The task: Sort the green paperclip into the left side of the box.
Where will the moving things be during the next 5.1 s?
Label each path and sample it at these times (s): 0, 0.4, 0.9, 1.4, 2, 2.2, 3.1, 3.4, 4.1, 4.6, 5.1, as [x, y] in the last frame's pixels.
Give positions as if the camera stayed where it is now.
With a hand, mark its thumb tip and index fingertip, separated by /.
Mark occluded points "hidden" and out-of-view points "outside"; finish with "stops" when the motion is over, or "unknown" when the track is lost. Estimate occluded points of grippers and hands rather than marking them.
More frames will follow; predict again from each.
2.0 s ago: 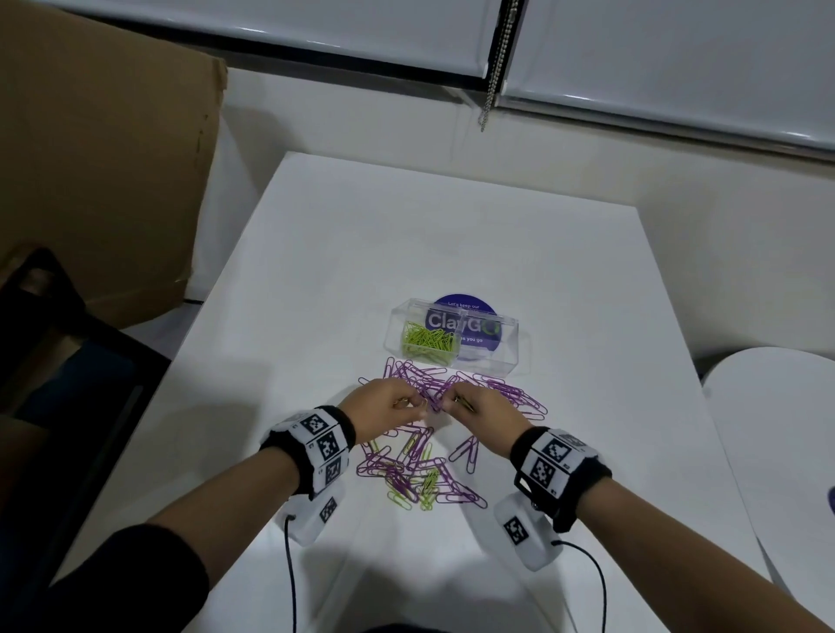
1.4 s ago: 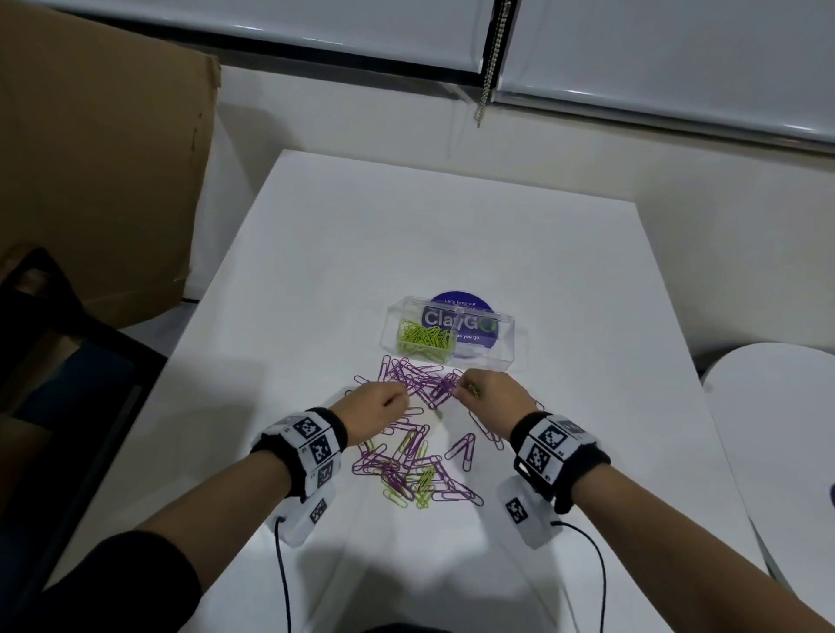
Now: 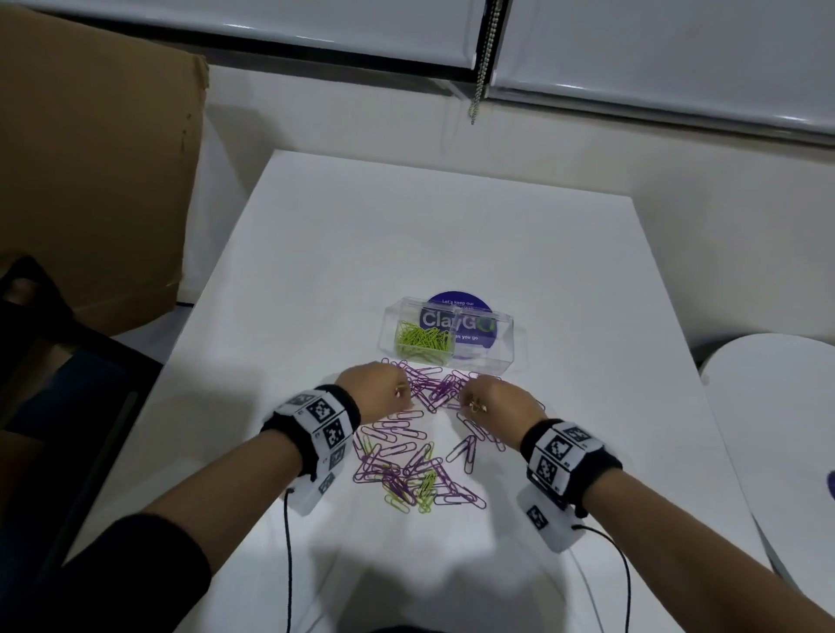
left hand: [410, 394]/[405, 399] [405, 417]/[404, 413] [445, 377]/[437, 365] [417, 375]/[413, 390] [393, 399]/[389, 411] [396, 388]/[383, 414] [387, 444]/[381, 441] [394, 414]/[387, 414] [412, 412]/[410, 411] [422, 413]/[420, 413] [417, 425]/[414, 422]
right hand: [463, 405]/[460, 402] [436, 449]/[428, 436] [432, 443]/[426, 438] [473, 407]/[479, 414] [413, 434]/[417, 429] [418, 451]/[406, 446] [425, 450]/[429, 446] [446, 428]/[450, 431] [442, 422]/[452, 427] [444, 423]/[443, 425] [433, 480]/[419, 457]

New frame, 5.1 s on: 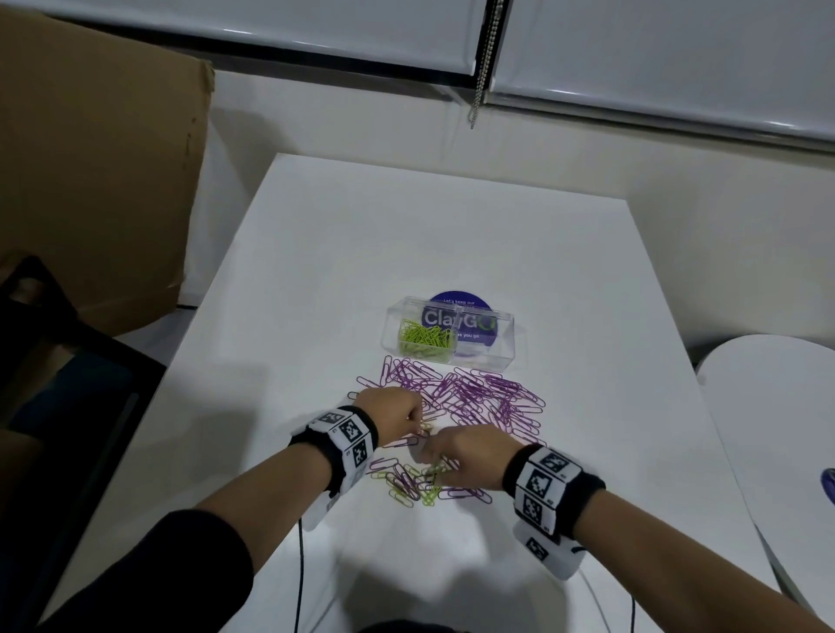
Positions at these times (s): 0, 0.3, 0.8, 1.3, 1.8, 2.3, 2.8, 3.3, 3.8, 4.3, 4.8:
bunch of green paperclips: [432, 483] [438, 470] [453, 434] [441, 313] hidden hidden hidden hidden hidden hidden hidden
left hand: [421, 421]/[418, 418] [413, 417]/[405, 420] [389, 412]/[376, 427] [366, 380]/[362, 394] [419, 314]/[411, 328] [405, 360]/[404, 365] [367, 428]/[378, 422] [376, 421]/[375, 427] [370, 422]/[375, 424] [366, 424]/[383, 428] [386, 468]/[382, 461]
right hand: [437, 473]/[423, 452] [433, 477]/[430, 460] [440, 442]/[446, 442] [437, 311]/[439, 317] [456, 364]/[450, 367] [444, 447]/[442, 423] [434, 446]/[439, 437] [440, 443]/[443, 448] [436, 452]/[437, 452] [481, 410]/[477, 417] [461, 432]/[460, 431]

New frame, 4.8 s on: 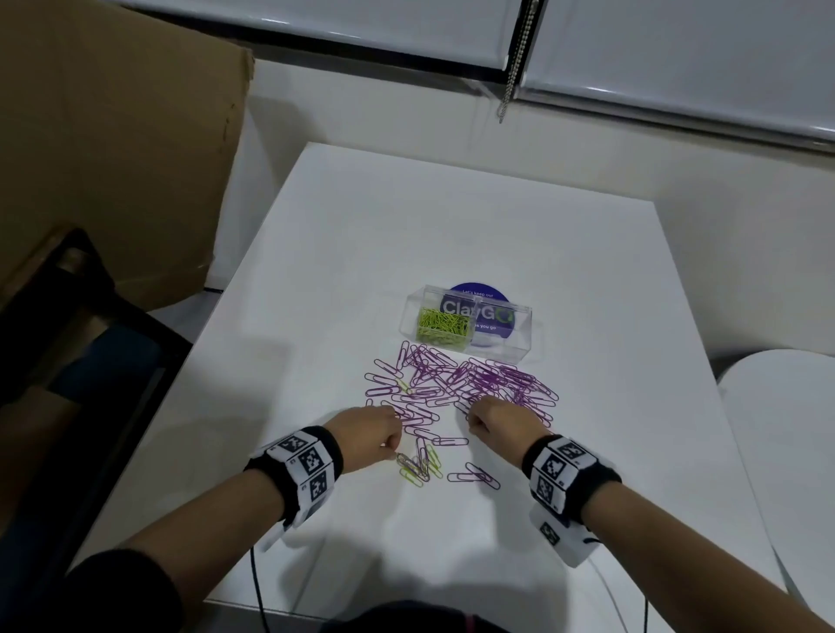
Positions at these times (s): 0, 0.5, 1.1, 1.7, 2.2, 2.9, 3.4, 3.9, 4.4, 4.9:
small bunch of green paperclips: [433, 462] [433, 462] [433, 462] [433, 462] [429, 452] [490, 399] hidden hidden hidden hidden
green paperclip: hidden hidden hidden [412, 470] [412, 470] [412, 470] [413, 470] [401, 431] hidden hidden
left hand: [399, 447]/[395, 442] [400, 423]/[404, 430] [424, 472]/[431, 447] [415, 408]/[414, 407] [407, 404]/[410, 394] [400, 429]/[409, 428] [420, 474]/[416, 460] [412, 431]/[418, 436] [406, 375]/[404, 375] [408, 382]/[405, 386]
right hand: [473, 419]/[472, 419] [478, 421]/[481, 427] [468, 420]/[469, 427] [469, 431]/[472, 430] [427, 448]/[440, 439] [489, 413]/[492, 411] [496, 401]/[523, 412] [503, 457]/[513, 452] [528, 409]/[522, 403] [506, 397]/[503, 394]

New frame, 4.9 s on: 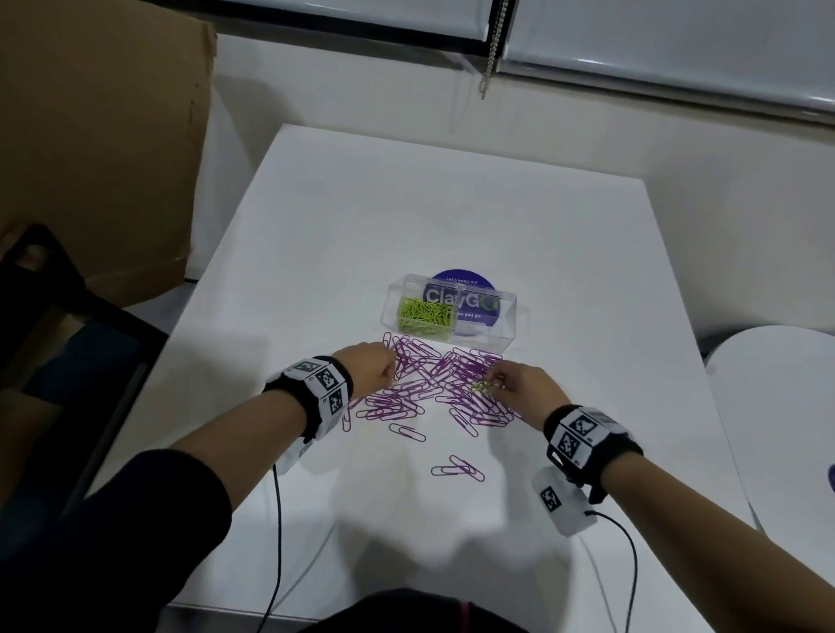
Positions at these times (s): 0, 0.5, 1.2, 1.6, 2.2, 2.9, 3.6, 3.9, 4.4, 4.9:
left hand: [389, 375]/[387, 379] [406, 358]/[402, 373] [488, 389]/[487, 388] [470, 387]/[463, 384] [394, 314]/[391, 317] [446, 302]/[442, 303] [461, 395]/[478, 355] [464, 402]/[483, 356] [452, 391]/[463, 367] [461, 388]/[461, 371]
right hand: [490, 387]/[487, 384] [490, 370]/[494, 379] [521, 397]/[522, 414] [488, 393]/[489, 395] [446, 310]/[437, 311] [495, 375]/[486, 373] [504, 391]/[499, 359] [491, 394]/[505, 353] [471, 403]/[484, 356] [484, 397]/[486, 377]

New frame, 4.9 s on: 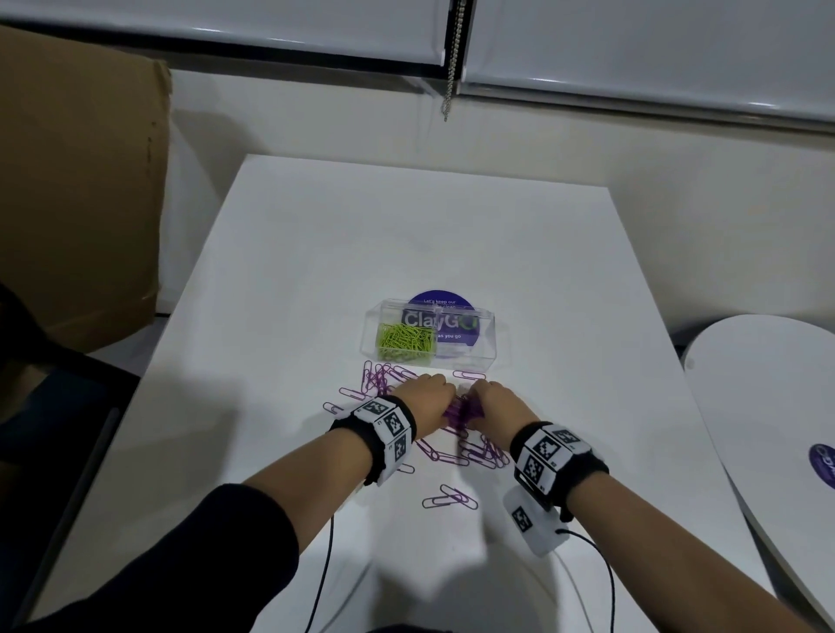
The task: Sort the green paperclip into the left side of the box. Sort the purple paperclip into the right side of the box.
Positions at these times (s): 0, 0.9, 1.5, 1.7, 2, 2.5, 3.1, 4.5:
bunch of purple paperclips: [471, 407] [488, 388] [490, 382] [488, 383] [472, 399] [469, 403] [451, 327] [459, 344]
bunch of purple paperclips: [453, 411] [438, 381] [387, 375] [382, 367] [389, 386] [392, 395] [387, 364] hidden
left hand: [446, 414]/[445, 395] [449, 385]/[429, 389] [389, 367]/[394, 380] [386, 370]/[387, 361] [391, 399]/[406, 364] [398, 397]/[389, 392] [397, 366]/[393, 366] [464, 438]/[495, 410]
right hand: [470, 420]/[471, 399] [487, 396]/[483, 392] [480, 380]/[480, 397] [472, 381]/[481, 393] [452, 420]/[470, 397] [460, 408]/[470, 411] [459, 333]/[454, 326] [509, 435]/[511, 424]

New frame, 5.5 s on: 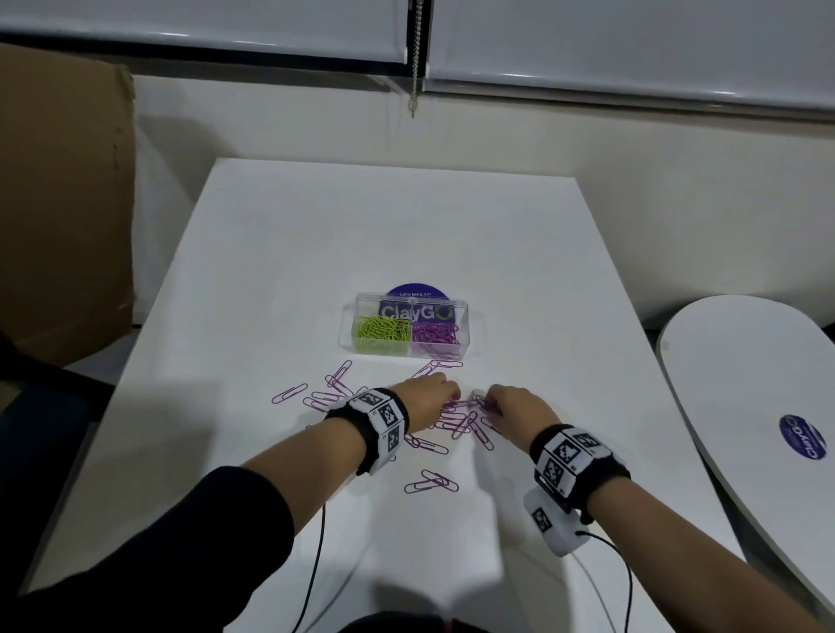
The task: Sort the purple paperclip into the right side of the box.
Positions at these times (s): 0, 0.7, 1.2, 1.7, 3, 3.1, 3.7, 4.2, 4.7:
small bunch of purple paperclips: [483, 405] [474, 399] [465, 402] [456, 405] [448, 389] [444, 394] [446, 403] [436, 392] [420, 403]
small bunch of purple paperclips: hidden [388, 413] [398, 411] [411, 415] [372, 407] [373, 406] [379, 394] hidden hidden
left hand: [431, 401]/[452, 394] [389, 374]/[376, 400] [397, 434]/[407, 392] [409, 416]/[412, 402] [381, 421]/[375, 382] [382, 425]/[376, 384] [384, 397]/[380, 390] [347, 383]/[348, 391] [350, 384]/[347, 395]
right hand: [492, 410]/[491, 412] [462, 392]/[479, 404] [465, 438]/[461, 392] [453, 409]/[454, 401] [438, 394]/[446, 392] [432, 414]/[450, 399] [442, 411]/[449, 413] [434, 401]/[432, 405] [420, 394]/[414, 406]

